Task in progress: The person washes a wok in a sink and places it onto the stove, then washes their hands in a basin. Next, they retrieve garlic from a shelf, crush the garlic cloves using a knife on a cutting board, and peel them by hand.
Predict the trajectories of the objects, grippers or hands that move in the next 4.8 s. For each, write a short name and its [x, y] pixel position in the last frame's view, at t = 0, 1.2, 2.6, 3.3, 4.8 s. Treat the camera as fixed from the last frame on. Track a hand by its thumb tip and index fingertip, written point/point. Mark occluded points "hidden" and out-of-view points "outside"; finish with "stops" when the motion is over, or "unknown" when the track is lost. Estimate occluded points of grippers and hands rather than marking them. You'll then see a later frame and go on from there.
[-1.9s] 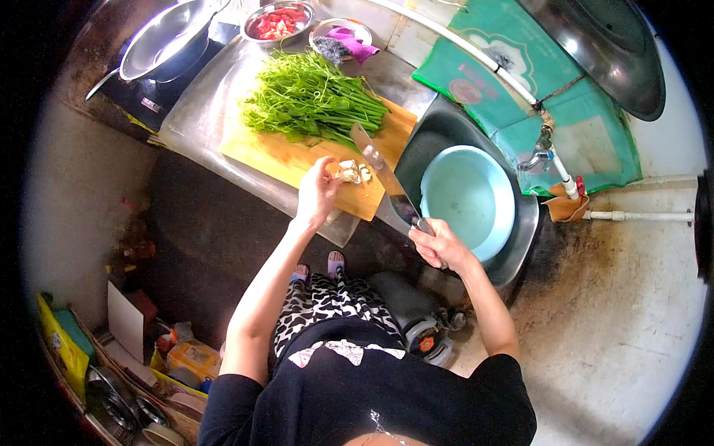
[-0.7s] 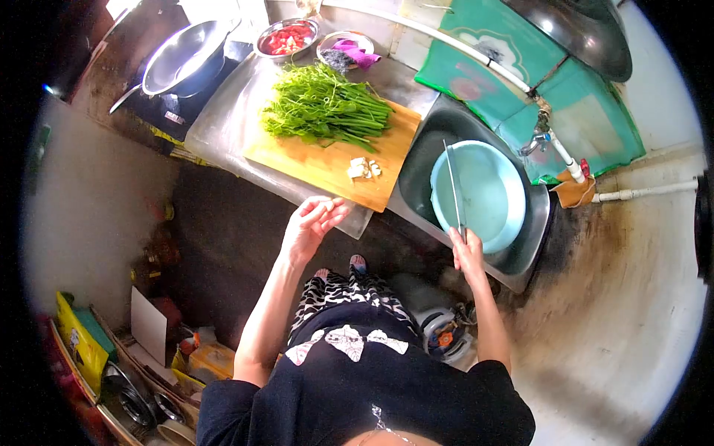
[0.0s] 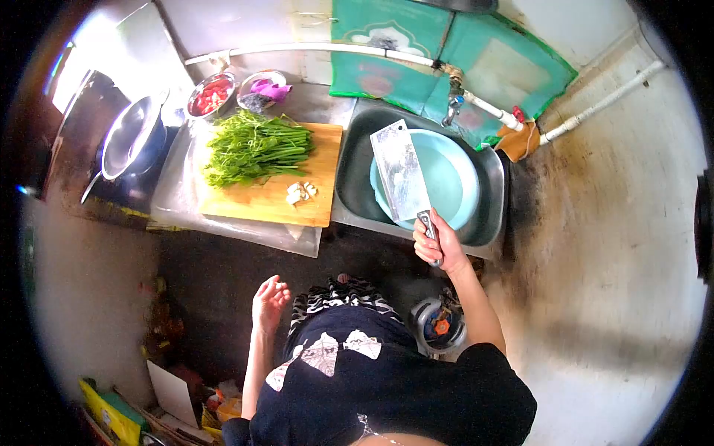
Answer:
steel cleaver: [404, 178] [301, 105] stops
left hand: [269, 281]/[275, 278] [191, 196]/[191, 194] [275, 180]/[277, 182] [268, 184]/[270, 183] [269, 185]/[275, 177]
right hand: [435, 207]/[425, 232] [324, 146]/[323, 142] [281, 172]/[276, 172] [274, 180]/[275, 183] [279, 176]/[278, 179]

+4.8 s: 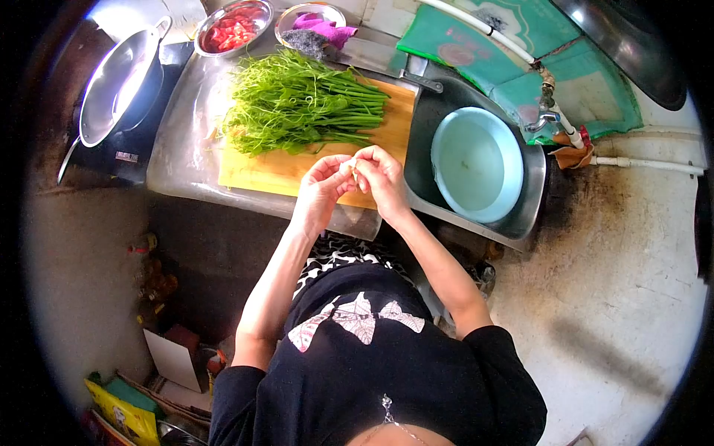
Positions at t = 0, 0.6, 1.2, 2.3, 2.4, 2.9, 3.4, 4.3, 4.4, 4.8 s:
garlic clove: [351, 165] [350, 169] [345, 172] [343, 184] [341, 181] [345, 175] [347, 179] [356, 172] [357, 171] [354, 165]
left hand: [343, 167]/[348, 156] [347, 169]/[346, 164] [345, 172]/[342, 169] [345, 175]/[342, 176] [341, 175]/[338, 175] [339, 171]/[340, 172] [340, 171]/[339, 175] [351, 171]/[348, 171] [346, 166]/[344, 167] [346, 163]/[347, 164]
right hand: [360, 158]/[357, 162] [356, 162]/[354, 163] [352, 170]/[351, 169] [351, 179]/[358, 180] [345, 179]/[355, 182] [351, 171]/[354, 176] [351, 176]/[351, 179] [358, 169]/[361, 172] stops

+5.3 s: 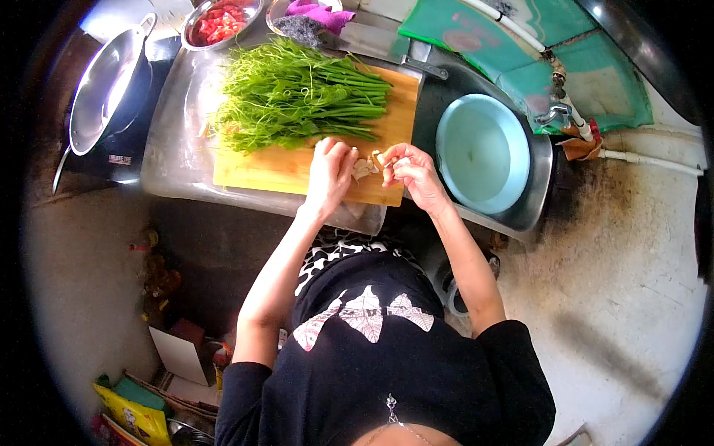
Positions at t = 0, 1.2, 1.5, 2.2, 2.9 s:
left hand: [353, 152]/[347, 154] [360, 167]/[367, 157] [360, 172]/[362, 159] [362, 178]/[369, 167] [359, 169]/[359, 164]
right hand: [395, 164]/[388, 158] [369, 178]/[370, 178] [366, 178]/[365, 177] [375, 177]/[373, 178] [367, 169]/[366, 164]

